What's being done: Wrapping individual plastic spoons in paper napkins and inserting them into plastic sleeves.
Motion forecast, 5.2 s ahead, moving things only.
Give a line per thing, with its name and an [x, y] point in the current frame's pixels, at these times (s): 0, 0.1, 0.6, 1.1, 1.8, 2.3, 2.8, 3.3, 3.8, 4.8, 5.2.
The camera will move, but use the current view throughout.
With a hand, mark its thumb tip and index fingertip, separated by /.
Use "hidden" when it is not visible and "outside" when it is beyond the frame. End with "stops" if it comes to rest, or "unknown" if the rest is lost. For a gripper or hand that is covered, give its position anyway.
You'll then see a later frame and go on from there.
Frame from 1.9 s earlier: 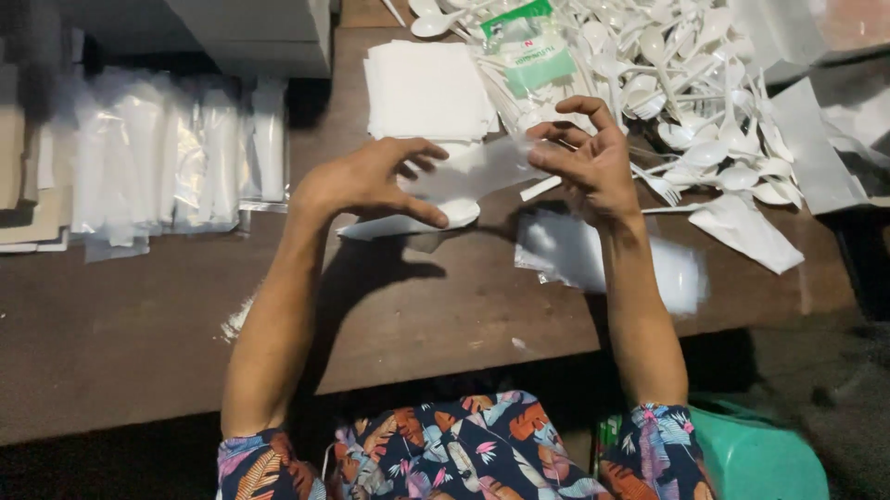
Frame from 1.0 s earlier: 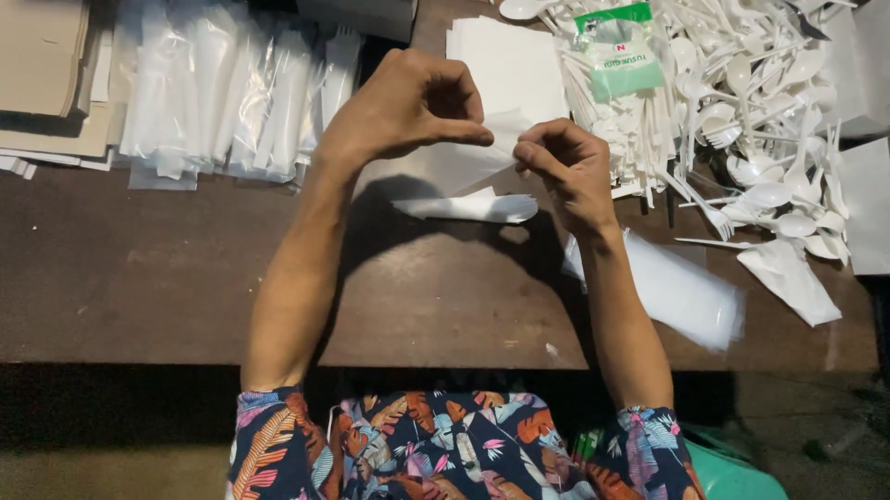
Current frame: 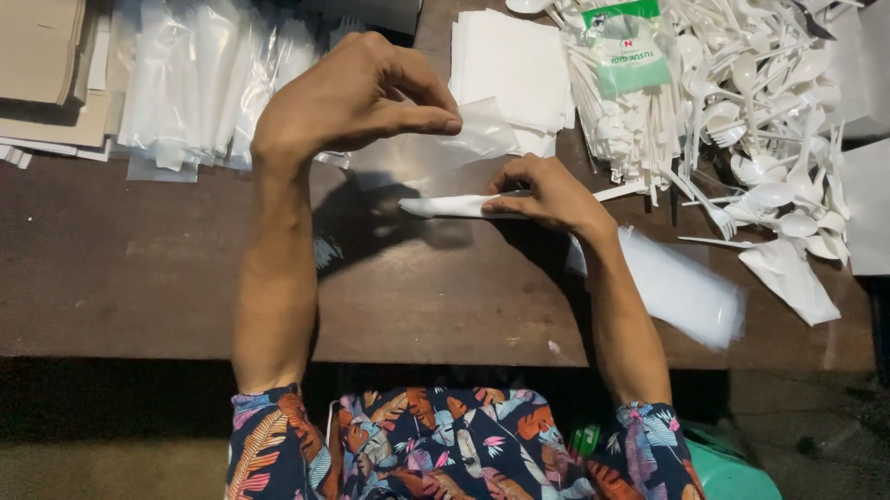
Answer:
clear plastic sleeve: [438, 146] [440, 145] [428, 146] [433, 145] [414, 176] [478, 188] [492, 158] [468, 177] [465, 185] [479, 163] [507, 164]
napkin-wrapped cutlery bundle: [466, 207] [467, 208] [539, 141] [542, 163] [524, 177] [513, 189] [534, 148] [475, 173] [468, 183] [482, 163] [508, 164]
left hand: [459, 130]/[453, 125] [459, 130]/[454, 125] [451, 135]/[445, 124] [449, 142]/[441, 128] [460, 172]/[447, 159] [482, 195]/[488, 179] [503, 165]/[493, 152] [519, 168]/[521, 141] [527, 152]/[526, 137] [529, 137]/[522, 128] [543, 144]/[532, 136]
right hand: [485, 208]/[492, 200] [485, 211]/[492, 201] [564, 165]/[567, 151] [576, 186]/[580, 167] [564, 194]/[567, 177] [528, 200]/[528, 172] [576, 158]/[585, 117] [540, 155]/[555, 135] [548, 145]/[553, 136] [559, 132]/[561, 126] [640, 136]/[645, 133]

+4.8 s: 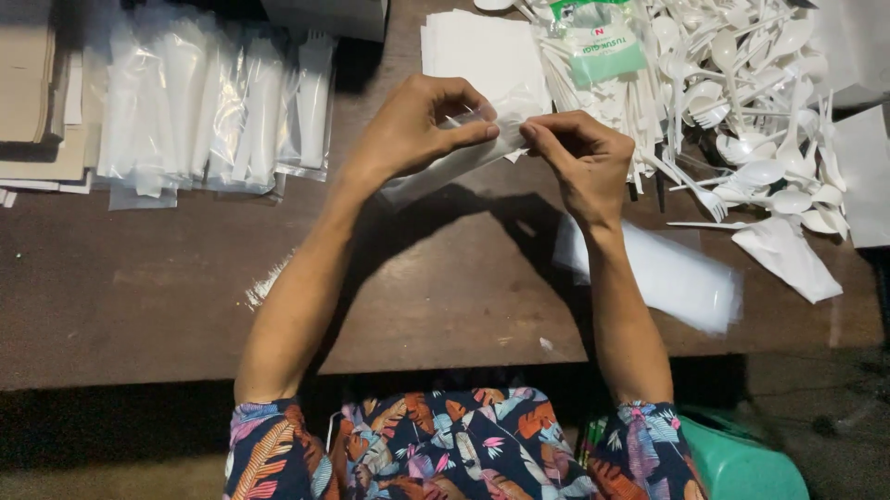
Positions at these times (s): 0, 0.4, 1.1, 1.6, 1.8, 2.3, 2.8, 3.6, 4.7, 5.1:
clear plastic sleeve: [452, 164] [481, 163] [496, 184] [472, 188] [473, 189] [496, 204] [516, 217] [558, 173] [509, 184] [485, 158]
napkin-wrapped cutlery bundle: [455, 164] [480, 163] [494, 187] [471, 190] [473, 190] [493, 209] [518, 219] [561, 174] [514, 186] [492, 161]
paper-wrapped toothpick: hidden hidden [670, 144] [586, 134] [596, 136] [545, 159] [549, 156] [546, 170] [490, 187] [462, 178]
left hand: [499, 134]/[492, 125] [515, 140]/[504, 132] [527, 163]/[520, 144] [520, 166]/[517, 142] [518, 165]/[515, 142] [531, 189]/[529, 163] [547, 175]/[540, 160] [562, 151]/[556, 129] [547, 146]/[545, 120] [507, 127]/[499, 97]
right hand: [529, 127]/[531, 120] [614, 124]/[620, 120] [688, 148]/[696, 134] [628, 138]/[626, 128] [638, 137]/[634, 131] [585, 145]/[600, 123] [588, 122]/[567, 140] [587, 102]/[603, 77] [560, 127]/[572, 95] [523, 62]/[539, 51]

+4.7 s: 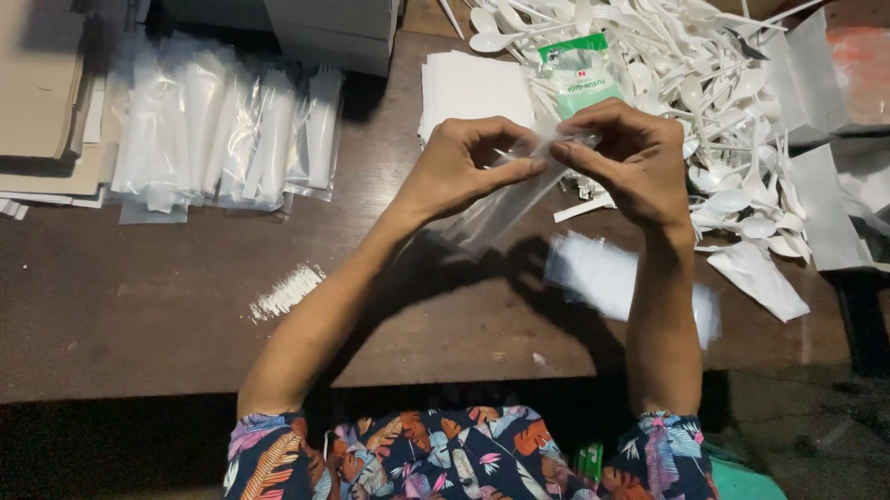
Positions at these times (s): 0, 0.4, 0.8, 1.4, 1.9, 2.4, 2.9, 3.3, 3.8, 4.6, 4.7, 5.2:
clear plastic sleeve: [508, 201] [484, 178] [375, 139] [314, 133] [306, 137] [313, 128] stops
napkin-wrapped cutlery bundle: [512, 203] [491, 181] [383, 146] [319, 132] [310, 138] [315, 129] stops
paper-wrapped toothpick: [489, 204] [463, 197] [357, 173] hidden hidden hidden hidden hidden hidden hidden hidden hidden
left hand: [542, 167]/[540, 144] [505, 150]/[497, 124] [386, 112]/[374, 96] [294, 105]/[271, 74] [296, 121]/[281, 101] [317, 119]/[299, 107] [562, 234]/[561, 225] [599, 254]/[601, 237] [669, 191]/[641, 181] [654, 166]/[688, 163] [645, 166]/[685, 174] [627, 205]/[657, 207]
right hand: [553, 151]/[563, 123] [519, 94]/[533, 85] [404, 107]/[424, 74] [333, 112]/[344, 98] [319, 109]/[326, 100] [417, 138]/[421, 122] [630, 244]/[630, 224] [609, 249]/[615, 229] [721, 189]/[719, 177] [722, 182]/[703, 180] [718, 176]/[725, 159] [721, 185]/[718, 160]

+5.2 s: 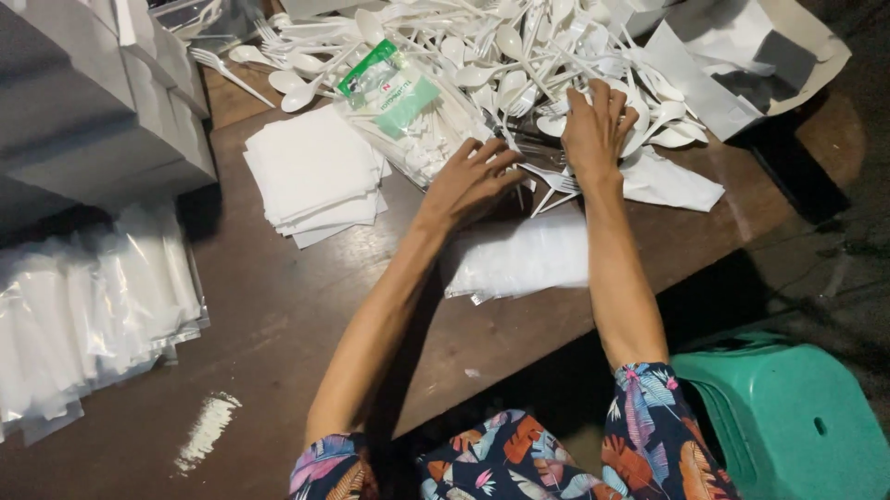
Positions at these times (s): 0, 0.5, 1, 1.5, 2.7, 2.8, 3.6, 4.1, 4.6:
white plastic spoon: hidden [454, 64] [465, 84] [405, 167] [373, 173] [381, 171] [363, 176] [341, 203] [334, 283]
white plastic fork: hidden hidden [546, 90] [417, 167] [375, 173] [383, 171] [365, 178] [339, 201] [337, 283]
white paper napkin: [311, 162] [311, 162] [311, 162] [311, 162] [299, 167] [297, 171] [338, 292] [341, 303] [340, 310]
left hand: [497, 183]/[524, 171] [454, 92]/[461, 62] [474, 98]/[472, 63] [400, 183]/[390, 140] [302, 218]/[296, 215] [301, 221]/[294, 216] [359, 344]/[357, 336] [332, 341]/[313, 293] [309, 339]/[284, 300]
right hand: [581, 116]/[567, 94] [566, 115]/[566, 99] [541, 98]/[549, 81] [430, 171]/[421, 159] [374, 186]/[366, 173] [379, 182]/[373, 169] [375, 181]/[375, 202] [356, 209]/[346, 195] [347, 291]/[338, 278]

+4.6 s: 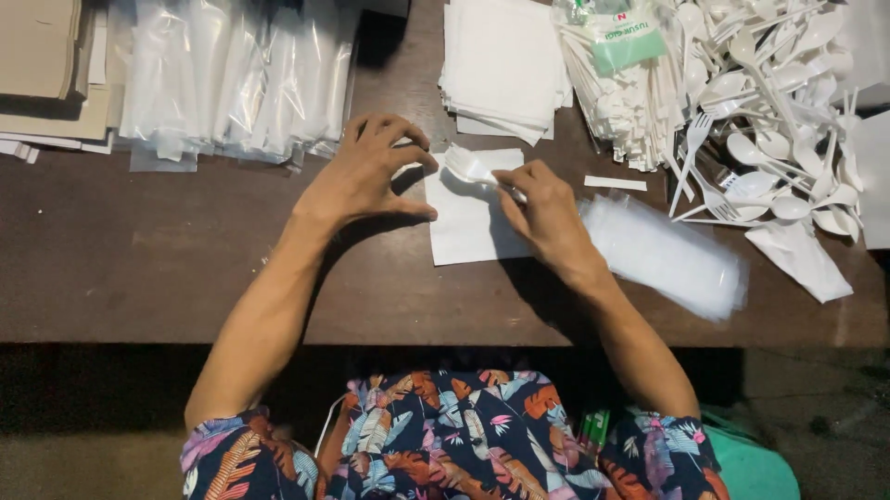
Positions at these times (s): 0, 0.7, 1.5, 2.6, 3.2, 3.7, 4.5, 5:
white plastic spoon: [489, 179] [464, 190] [475, 205] [461, 193] [478, 162] [468, 160] [472, 171] [481, 153]
white plastic fork: [492, 181] [466, 192] [476, 207] [458, 190] [475, 161] [465, 159] [470, 168] [482, 149]
white paper napkin: [478, 207] [478, 207] [480, 210] [475, 218] [466, 190] [463, 192] [463, 200] [471, 186]
left hand: [434, 218]/[429, 170] [442, 205]/[439, 147] [453, 189]/[444, 182] [468, 214]/[462, 153] [479, 191]/[424, 82] [477, 183]/[470, 153] [478, 193]/[477, 157] [467, 174]/[473, 141]
right hand: [499, 193]/[494, 177] [479, 200]/[484, 178] [507, 182]/[516, 155] [484, 211]/[497, 196] [484, 184]/[501, 183] [472, 201]/[476, 173] [481, 206]/[480, 187] [496, 190]/[496, 177]

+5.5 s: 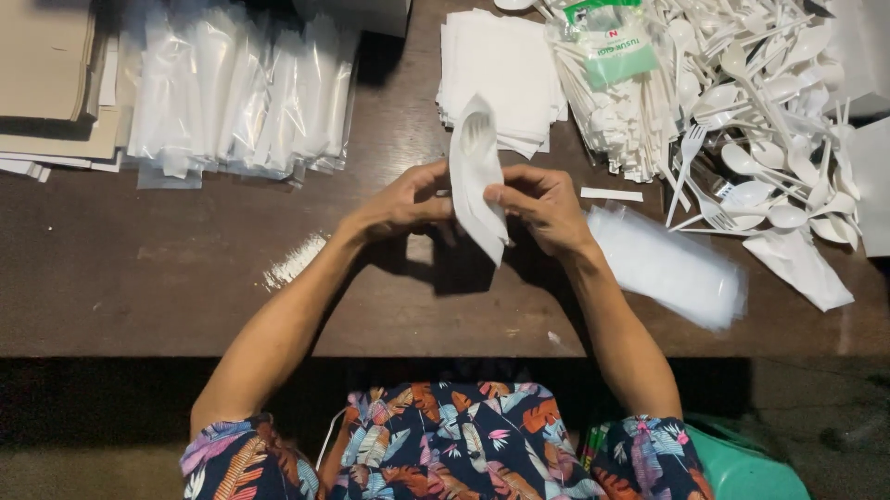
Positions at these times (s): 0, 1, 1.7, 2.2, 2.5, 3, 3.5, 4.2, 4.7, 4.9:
white plastic spoon: [481, 156] [480, 154] [499, 132] [505, 127] [498, 133] [466, 159] [430, 162] [413, 154] [428, 161] [438, 159]
white plastic fork: [481, 151] [480, 150] [500, 128] [507, 123] [499, 128] [466, 155] [428, 159] [410, 151] [426, 159] [436, 157]
white paper napkin: [478, 183] [469, 182] [486, 163] [490, 152] [482, 161] [476, 180] [461, 173] [441, 164] [436, 172] [443, 172]
left hand: [459, 211]/[485, 176] [451, 173]/[463, 118] [479, 182]/[456, 163] [474, 206]/[461, 193] [436, 160]/[398, 127] [481, 186]/[468, 126] [467, 152]/[451, 149] [454, 141]/[435, 148] [469, 156]/[433, 148] [475, 166]/[440, 141]
right hand: [487, 193]/[487, 177] [480, 188]/[485, 175] [493, 166]/[504, 157] [496, 162]/[506, 152] [493, 168]/[500, 159] [473, 197]/[481, 181] [489, 166]/[484, 199] [501, 171]/[504, 154] [438, 199]/[440, 174] [445, 203]/[441, 186]

